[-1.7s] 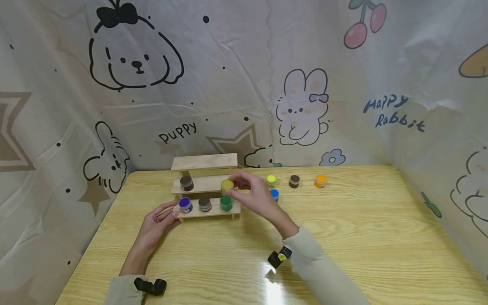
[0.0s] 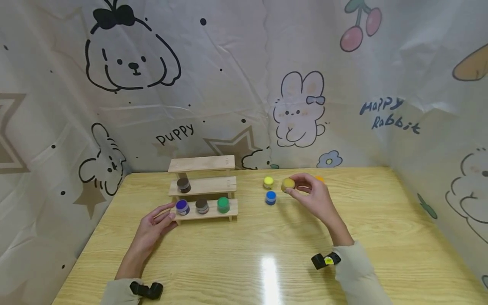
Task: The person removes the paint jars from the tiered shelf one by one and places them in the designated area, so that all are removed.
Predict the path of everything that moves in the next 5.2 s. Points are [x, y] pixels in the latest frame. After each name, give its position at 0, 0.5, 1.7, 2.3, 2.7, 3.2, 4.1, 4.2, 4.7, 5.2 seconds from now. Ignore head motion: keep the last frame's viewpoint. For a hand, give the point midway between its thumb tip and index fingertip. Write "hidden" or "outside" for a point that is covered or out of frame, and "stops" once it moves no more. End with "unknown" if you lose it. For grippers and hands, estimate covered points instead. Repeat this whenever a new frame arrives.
ochre yellow paint jar: [288, 186] [294, 190] [294, 198] stops
right hand: [287, 184] [293, 188] [294, 195] [295, 185] [282, 186] [255, 189] [201, 180] [197, 180] [185, 182] [183, 183]

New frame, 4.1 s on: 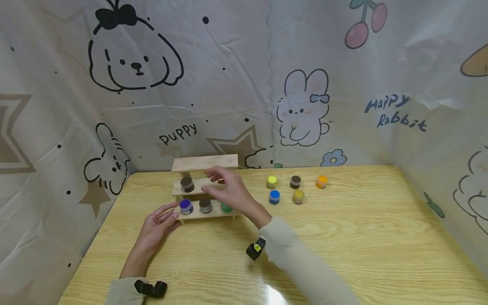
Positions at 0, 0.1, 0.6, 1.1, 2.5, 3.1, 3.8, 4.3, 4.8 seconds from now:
dark brown paint jar: [188, 184] [188, 184] [187, 184] [187, 184] [211, 190] [240, 190] [285, 187] [306, 181] [323, 180]
right hand: [205, 180] [200, 180] [189, 182] [186, 182] [209, 188] [239, 188] [282, 186] [305, 180] [320, 178]

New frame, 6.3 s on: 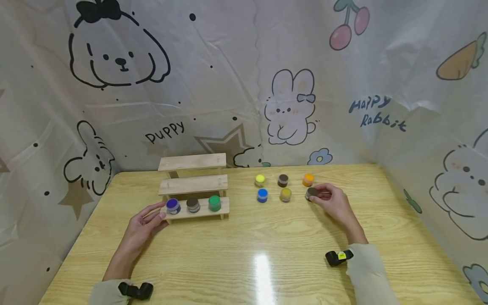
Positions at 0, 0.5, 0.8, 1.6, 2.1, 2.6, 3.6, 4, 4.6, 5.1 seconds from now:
green paint jar: [214, 203] [214, 203] [214, 203] [214, 203] [214, 203] [214, 203] [215, 203] [217, 203] [231, 204] [246, 207]
right hand: [311, 192] [313, 183] [305, 182] [272, 191] [245, 197] [222, 199] [214, 200] [216, 200] [229, 202] [245, 206]

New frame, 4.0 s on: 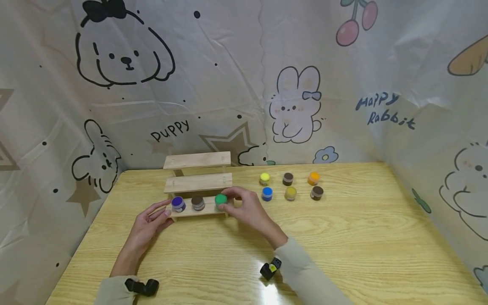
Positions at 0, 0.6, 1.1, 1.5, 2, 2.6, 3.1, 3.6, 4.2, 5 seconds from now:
green paint jar: [221, 202] [235, 203] [251, 206] [258, 209] [267, 213] stops
right hand: [221, 199] [234, 201] [250, 204] [257, 207] [264, 210] [269, 212] [270, 206] [255, 204] [231, 199] [205, 199]

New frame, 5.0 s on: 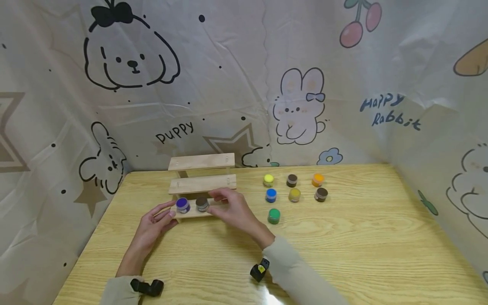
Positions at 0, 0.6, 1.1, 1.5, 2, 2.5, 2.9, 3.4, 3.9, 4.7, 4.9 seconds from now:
dark brown paint jar: [202, 203] [202, 203] [202, 204] [203, 203] [212, 203] [227, 206] [241, 207] [261, 210] [280, 209] [296, 209] [298, 211]
right hand: [209, 200] [203, 200] [202, 201] [203, 201] [211, 202] [225, 204] [239, 205] [260, 209] [278, 207] [295, 207] [296, 207]

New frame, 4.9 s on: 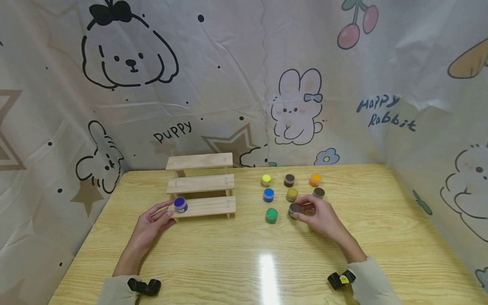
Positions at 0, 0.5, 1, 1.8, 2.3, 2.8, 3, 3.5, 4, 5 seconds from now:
right hand: [293, 207] [294, 211] [296, 213] [295, 204] [276, 198] [245, 194] [233, 194] [206, 200] [186, 201] [181, 202]

